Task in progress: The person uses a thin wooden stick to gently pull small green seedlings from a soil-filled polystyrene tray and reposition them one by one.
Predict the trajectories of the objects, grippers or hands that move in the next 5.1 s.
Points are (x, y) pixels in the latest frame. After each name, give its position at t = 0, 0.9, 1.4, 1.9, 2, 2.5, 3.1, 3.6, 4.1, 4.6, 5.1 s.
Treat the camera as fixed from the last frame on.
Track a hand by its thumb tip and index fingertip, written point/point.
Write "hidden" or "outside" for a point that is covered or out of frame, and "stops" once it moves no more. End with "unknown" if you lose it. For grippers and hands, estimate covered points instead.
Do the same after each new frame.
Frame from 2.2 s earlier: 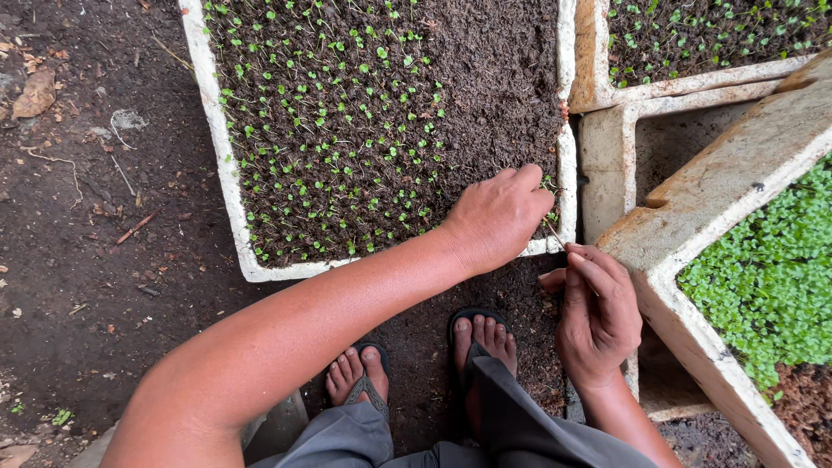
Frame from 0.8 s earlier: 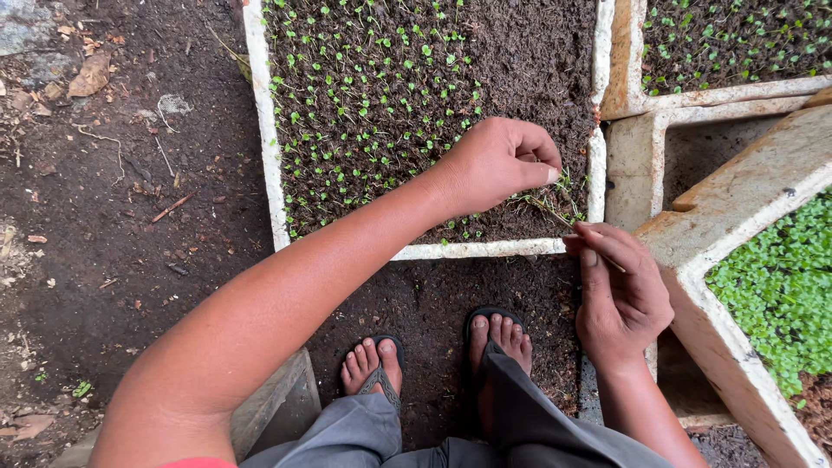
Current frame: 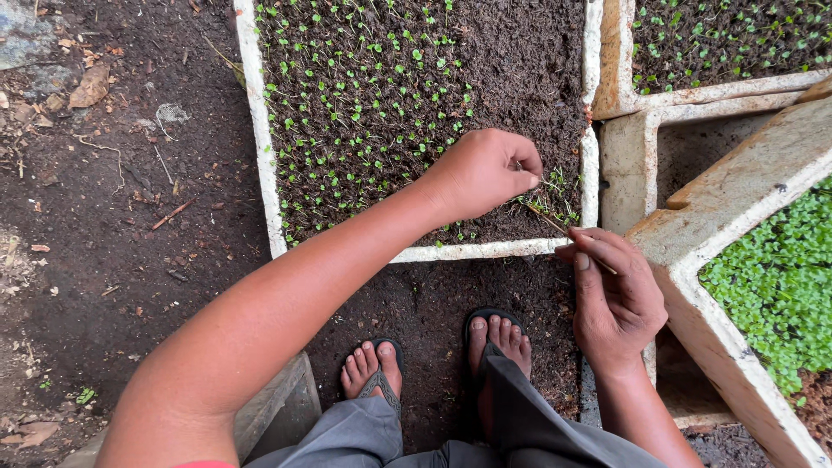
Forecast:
thin wooden stick: (562, 227) (555, 223) (571, 234) (465, 233) (461, 232) (460, 234) (449, 250) (560, 221) (564, 208) (573, 219) (603, 214)
small green seedling: (543, 183) (534, 173) (473, 214) (420, 250) (420, 250) (418, 242) hidden hidden hidden hidden hidden
left hand: (529, 169)/(540, 175) (520, 159)/(526, 176) (471, 180)/(477, 188) (414, 234)/(417, 241) (413, 229)/(411, 242) (416, 228)/(407, 240) (441, 194)/(427, 210) (478, 182)/(481, 185) (457, 154)/(471, 160) (481, 144)/(485, 161) (506, 271)/(490, 279)
right hand: (583, 252)/(584, 238) (565, 248)/(565, 238) (589, 254)/(592, 242) (479, 232)/(478, 219) (472, 231)/(471, 218) (471, 232)/(469, 220) (455, 260)/(451, 249) (591, 247)/(589, 234) (580, 234)/(576, 222) (596, 246)/(599, 235) (624, 255)/(623, 246)

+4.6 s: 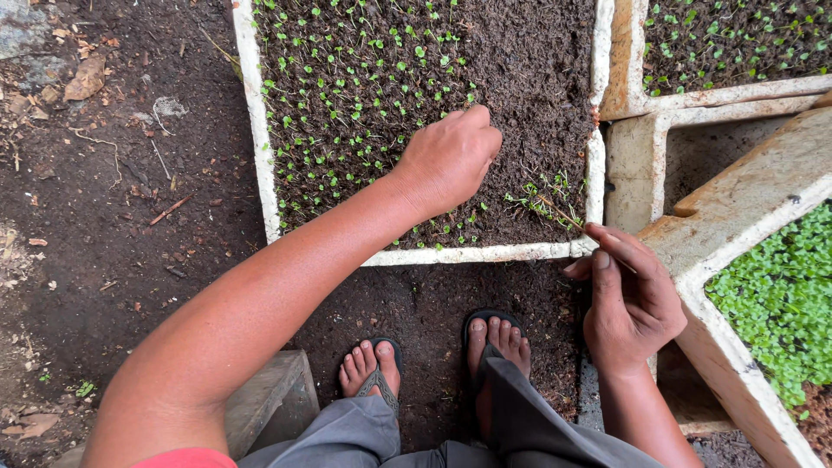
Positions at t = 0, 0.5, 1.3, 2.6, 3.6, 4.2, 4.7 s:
thin wooden stick: (577, 224) (608, 220) (574, 206) (458, 238) (429, 247) (484, 241) (592, 212)
left hand: (484, 143)/(488, 161) (507, 275)/(490, 282) (539, 168)/(547, 175) (392, 249)/(398, 263) (398, 229)/(402, 239) (356, 155)/(340, 169) (450, 158)/(446, 164)
right hand: (600, 252)/(603, 241) (629, 263)/(628, 254) (600, 233)/(598, 222) (471, 236)/(471, 222) (446, 246)/(444, 234) (510, 249)/(509, 244) (627, 245)/(626, 232)

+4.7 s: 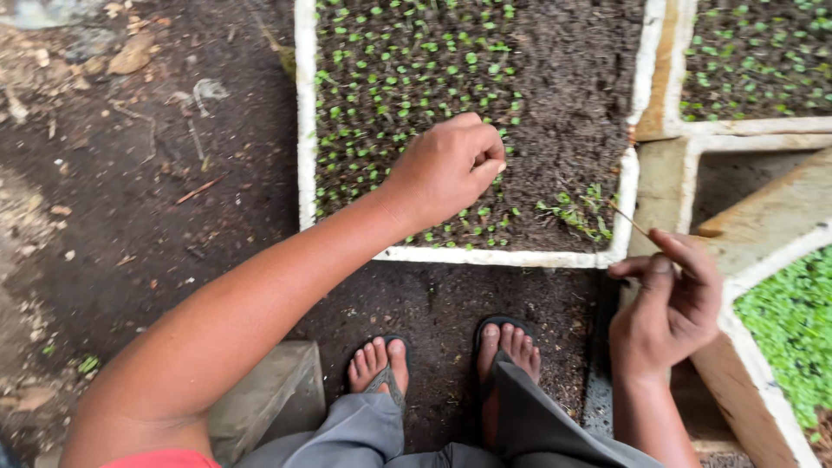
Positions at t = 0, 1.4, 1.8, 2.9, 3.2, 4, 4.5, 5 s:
thin wooden stick: (633, 224) (632, 215) (644, 245) (370, 237) (371, 243) (358, 248) (348, 257) (344, 259)
left hand: (497, 161)/(492, 167) (611, 167)/(606, 183) (557, 156)/(557, 168) (351, 233)/(345, 238) (349, 229)/(337, 238) (340, 227)/(333, 242) (335, 220)/(334, 236) (313, 184)/(311, 203)
right hand: (665, 257)/(666, 244) (656, 255)/(653, 244) (665, 257)/(670, 249) (385, 236)/(379, 224) (384, 244)/(378, 234) (380, 257)/(373, 249) (375, 272)/(362, 268) (374, 281)/(359, 279)

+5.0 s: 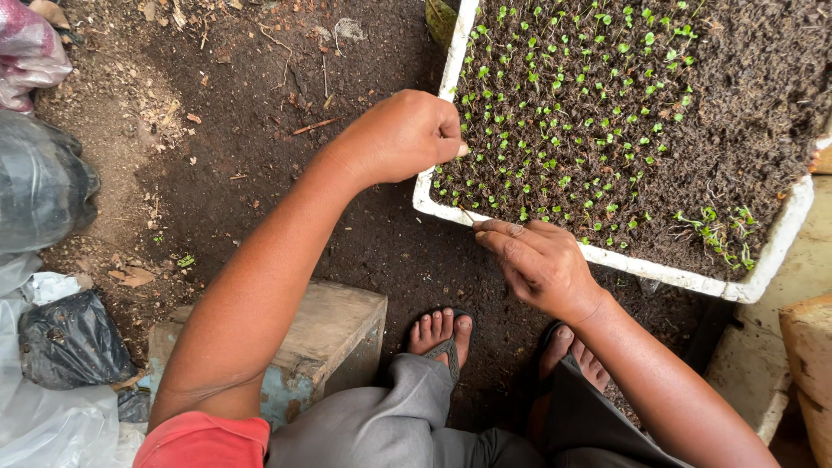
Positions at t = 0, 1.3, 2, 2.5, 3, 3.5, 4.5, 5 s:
thin wooden stick: (469, 217) (728, 311) (555, 355) (629, 305) (717, 245) (680, 309) (617, 235) (524, 255)
white polystyrene tray of soil, partly planted with seedlings: (637, 110) (625, 105) (554, 119) (527, 107) (539, 113) (533, 130) (535, 121) (535, 121)
small green seedling: hidden hidden hidden hidden hidden hidden (451, 243) (488, 247)
left hand: (457, 135)/(450, 154) (426, 73)/(433, 116) outside outside (322, 89)/(371, 116) (377, 125)/(375, 114) (449, 232)/(456, 233) (479, 236)/(483, 239)
right hand: (495, 245)/(480, 241) (701, 309)/(744, 288) (553, 363)/(534, 319) (580, 317)/(560, 309) (694, 266)/(715, 214) (655, 317)/(662, 294) (572, 266)/(562, 252) (499, 261)/(489, 247)

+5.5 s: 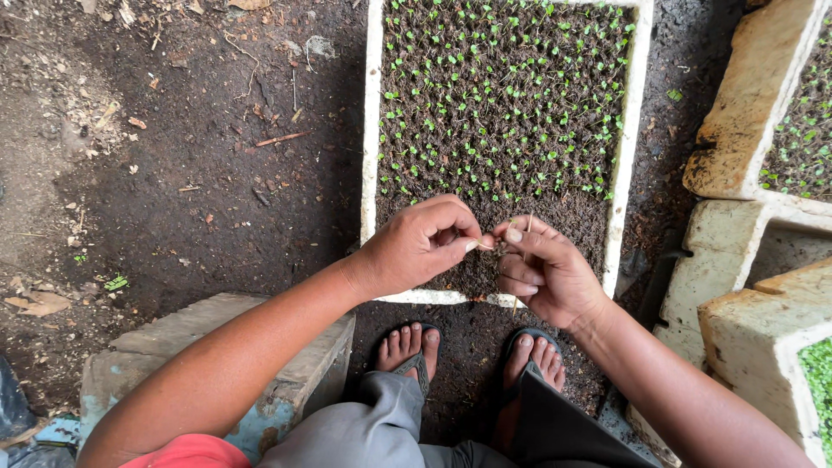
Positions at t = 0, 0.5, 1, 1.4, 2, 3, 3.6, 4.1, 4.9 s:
thin wooden stick: (525, 247) (501, 248) (461, 129) (425, 21) (410, 24) (398, 36) (588, 121) (548, 236) (535, 242)
small green seedling: (486, 246) (421, 176) (336, 72) (375, 64) (375, 67) (365, 59) hidden hidden hidden
left hand: (470, 239)/(474, 238) (404, 165)/(408, 157) (333, 63)/(339, 63) (374, 61)/(377, 66) (373, 58)/(379, 64) (343, 4)/(309, 18) (370, 87)/(336, 111) (466, 249)/(466, 254) (475, 255)/(479, 254)
right hand: (510, 235)/(497, 228) (490, 262)/(486, 246) (494, 135)/(475, 151) (433, 11)/(425, 3) (411, 17)/(408, 12) (399, 39)/(402, 34) (616, 115)/(614, 105) (568, 233)/(563, 223) (551, 239)/(546, 231)

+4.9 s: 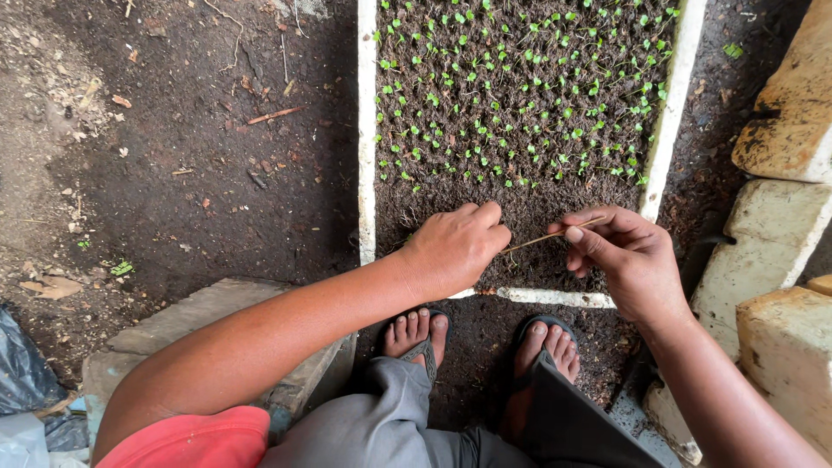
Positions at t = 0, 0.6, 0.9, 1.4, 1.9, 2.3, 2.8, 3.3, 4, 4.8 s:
thin wooden stick: (553, 235) (551, 240) (548, 247) (545, 250) (503, 61) outside outside outside outside (594, 234)
small green seedling: hidden hidden hidden (464, 188) (334, 7) (373, 4) (381, 22) (382, 21) hidden hidden
left hand: (485, 246)/(489, 246) (490, 236)/(485, 247) (484, 224)/(486, 236) (459, 185)/(460, 188) (314, 5)/(323, 5) outside/(369, 8) (356, 8)/(373, 19) (356, 8)/(377, 14) outside (483, 250)/(482, 258)
right hand: (571, 233)/(566, 223) (564, 239)/(559, 229) (574, 241)/(566, 229) (569, 247)/(565, 239) (550, 41)/(538, 26) outside outside outside outside (626, 230)/(620, 216)

